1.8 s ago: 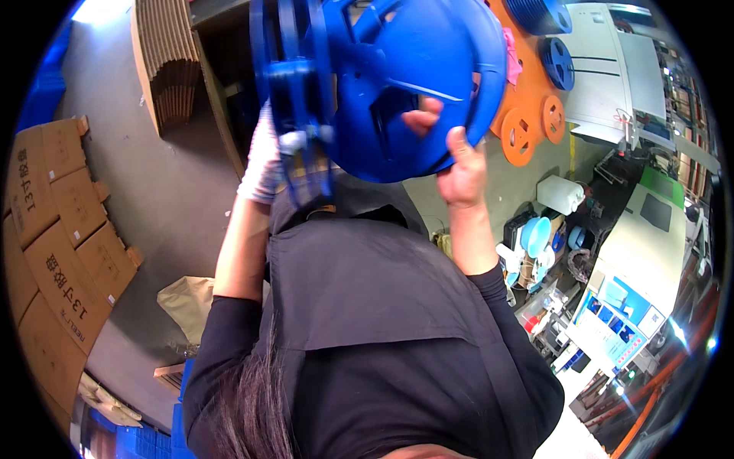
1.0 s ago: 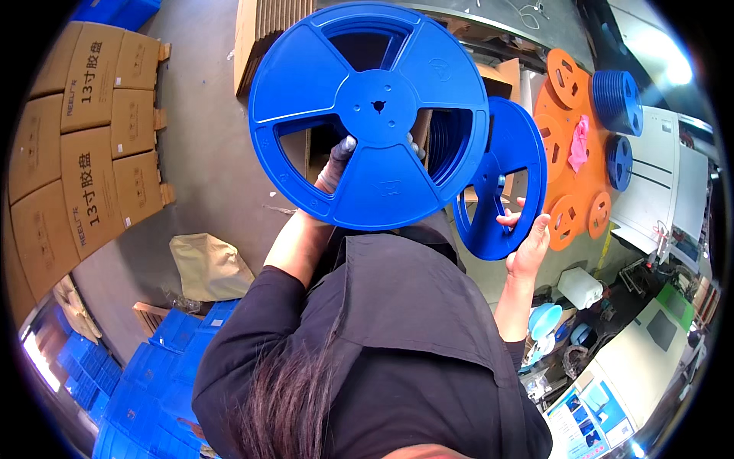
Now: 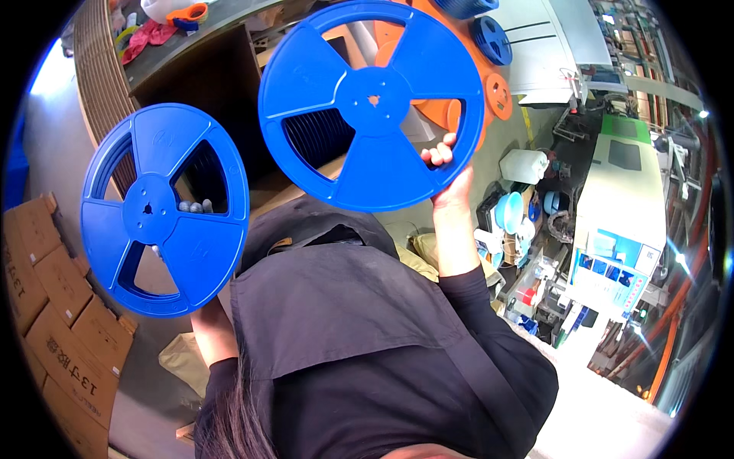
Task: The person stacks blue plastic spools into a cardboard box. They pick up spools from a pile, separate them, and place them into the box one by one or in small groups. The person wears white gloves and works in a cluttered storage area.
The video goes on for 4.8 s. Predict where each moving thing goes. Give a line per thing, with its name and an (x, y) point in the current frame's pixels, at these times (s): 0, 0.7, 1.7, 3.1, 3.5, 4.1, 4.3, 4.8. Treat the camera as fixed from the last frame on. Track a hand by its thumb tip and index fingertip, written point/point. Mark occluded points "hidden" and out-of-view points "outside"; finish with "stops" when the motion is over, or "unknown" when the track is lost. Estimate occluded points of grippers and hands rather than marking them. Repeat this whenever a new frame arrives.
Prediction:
stack of blue plastic spools: (158, 209) hidden hidden (183, 165) (183, 162) (189, 168) stops
single blue plastic spool: (373, 101) (253, 92) hidden (196, 160) hidden hidden hidden hidden
right hand: (464, 138)/(449, 140) (287, 176)/(283, 133) (365, 115)/(355, 90) (208, 196)/(207, 190) (245, 183)/(244, 181) (291, 161)/(285, 158) (344, 120)/(344, 114) (339, 128)/(340, 118)

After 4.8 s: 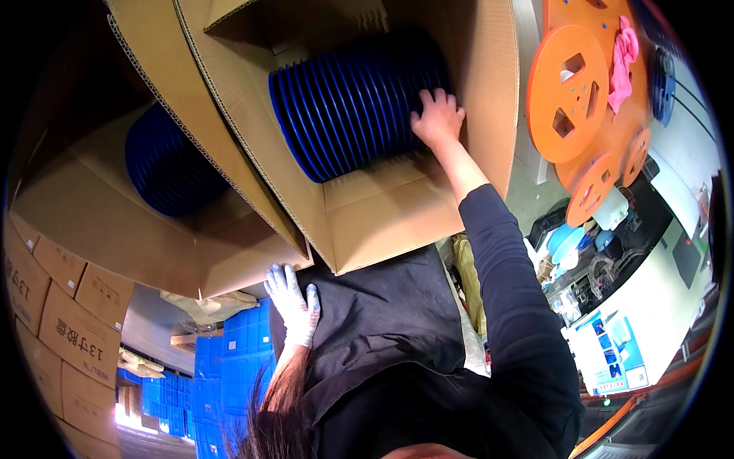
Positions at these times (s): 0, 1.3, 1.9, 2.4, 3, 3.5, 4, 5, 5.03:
bunch of blue plastic spools: (420, 87) (512, 295) (344, 458) (332, 410) (324, 433) (361, 433) (407, 420) (412, 411) (412, 414)
small stack of blue plastic spools: hidden (483, 268) outside (333, 388) outside outside hidden outside outside
left hand: (310, 287)/(288, 266) (291, 265)/(260, 231) (84, 410)/(109, 350) unknown
right hand: (417, 112)/(422, 92) (561, 339)/(558, 335) (478, 432)/(477, 426) (463, 421)/(462, 411) (439, 430)/(430, 428) (450, 430)/(446, 409) (477, 427)/(472, 406) (484, 427)/(484, 403) (483, 428)/(483, 405)

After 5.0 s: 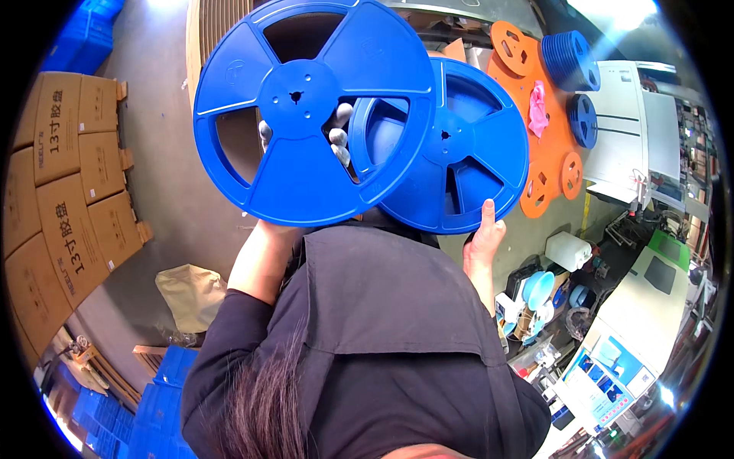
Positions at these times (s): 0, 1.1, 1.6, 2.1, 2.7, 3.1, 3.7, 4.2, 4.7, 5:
bunch of blue plastic spools: (445, 139) (439, 135) (438, 137) (439, 146) (439, 147) (434, 148) (422, 146) (426, 163) (439, 160) (455, 157)
small stack of blue plastic spools: (299, 100) (239, 106) (239, 109) (237, 106) (235, 115) (232, 118) (319, 111) (388, 136) (259, 107) (254, 123)
left hand: (267, 128)/(346, 112) (213, 132)/(267, 95) (212, 139)/(279, 104) (211, 139)/(282, 95) (213, 151)/(285, 104) (208, 157)/(282, 107) (311, 135)/(300, 106) (386, 174)/(372, 115) (248, 147)/(296, 113) (236, 165)/(295, 136)
right hand: (488, 200)/(482, 199) (489, 197)/(483, 195) (484, 201)/(478, 208) (489, 212)/(484, 210) (488, 213)/(484, 211) (486, 214)/(480, 213) (470, 211)/(461, 221) (435, 206)/(429, 223) (477, 211)/(465, 212) (492, 207)/(480, 213)

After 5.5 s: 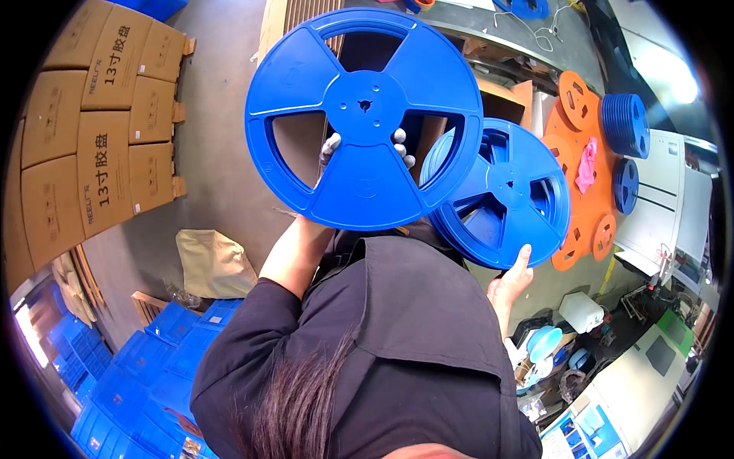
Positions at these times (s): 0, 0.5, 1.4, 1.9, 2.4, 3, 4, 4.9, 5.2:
bunch of blue plastic spools: (505, 189) (508, 183) (500, 173) (491, 205) (489, 211) (492, 193) (495, 199) (497, 198) (495, 207)
small stack of blue plastic spools: (365, 109) (325, 105) (358, 99) (465, 166) (471, 171) (426, 174) (356, 121) (379, 110) (371, 113)
left hand: (330, 147)/(396, 132) (301, 147)/(358, 118) (378, 136)/(372, 104) (442, 192)/(462, 132) (446, 195)/(472, 140) (411, 196)/(416, 147) (338, 138)/(383, 131) (358, 126)/(402, 124) (351, 130)/(392, 127)
right hand: (532, 245)/(519, 244) (527, 256)/(526, 252) (533, 248)/(528, 245) (506, 243)/(494, 246) (511, 247)/(495, 264) (483, 199)/(476, 218) (520, 238)/(536, 227) (528, 236)/(546, 222) (526, 243)/(544, 233)

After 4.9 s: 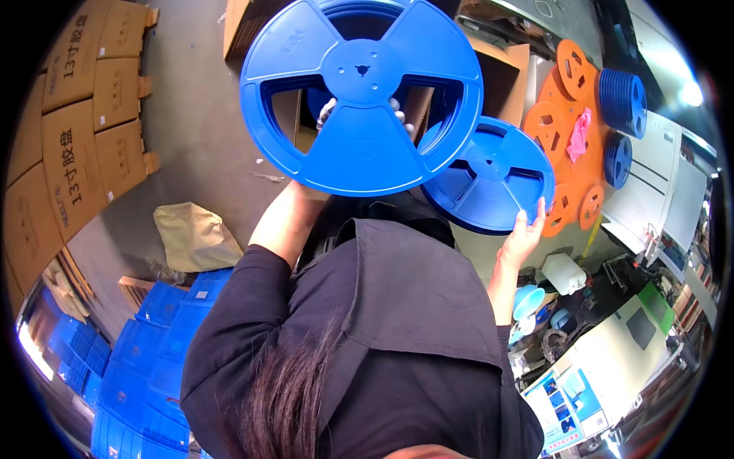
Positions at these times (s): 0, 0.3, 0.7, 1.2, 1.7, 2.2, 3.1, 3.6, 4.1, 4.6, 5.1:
bunch of blue plastic spools: (490, 169) (487, 177) (482, 188) (478, 192) (482, 193) (476, 193) (474, 190) (473, 185) (486, 177) (486, 189) (489, 193)
small stack of blue plastic spools: (362, 76) (352, 79) (354, 45) (387, 43) (385, 47) (387, 44) hidden hidden hidden hidden hidden
single blue plastic spool: (321, 106) (321, 106) (321, 106) (321, 106) (321, 106) (321, 106) (360, 86) (372, 109) (362, 78) (439, 81) (441, 90)
left hand: (337, 96)/(390, 92) (329, 101)/(377, 94) (359, 46)/(363, 52) (400, 44)/(397, 49) (396, 49)/(392, 54) (403, 43)/(399, 47) (336, 61)/(320, 42) (348, 118)/(347, 112) (275, 85)/(288, 93) (323, 80)/(338, 95) (318, 83)/(340, 97)
right hand: (521, 212)/(540, 198) (519, 218)/(537, 208) (509, 230)/(525, 220) (504, 230)/(518, 221) (508, 229)/(519, 222) (503, 229)/(515, 220) (500, 226)/(513, 216) (500, 220)/(513, 211) (510, 221)/(527, 211) (512, 228)/(530, 217) (507, 229)/(526, 219)

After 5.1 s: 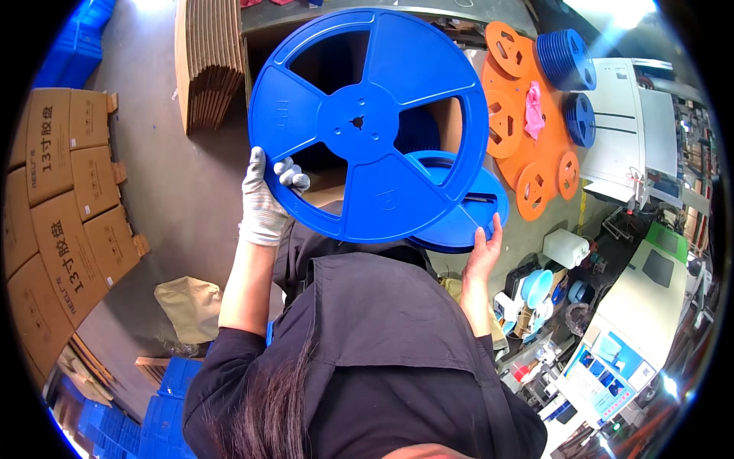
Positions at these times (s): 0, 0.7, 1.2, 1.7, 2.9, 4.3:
single blue plastic spool: (359, 123) (383, 136) (352, 103) (324, 112) (336, 102) (327, 126)
left hand: (255, 148)/(278, 155) (281, 137)/(289, 150) (245, 125)/(279, 124) (391, 203)/(416, 186) (345, 156)/(356, 130) (313, 141)/(298, 134)

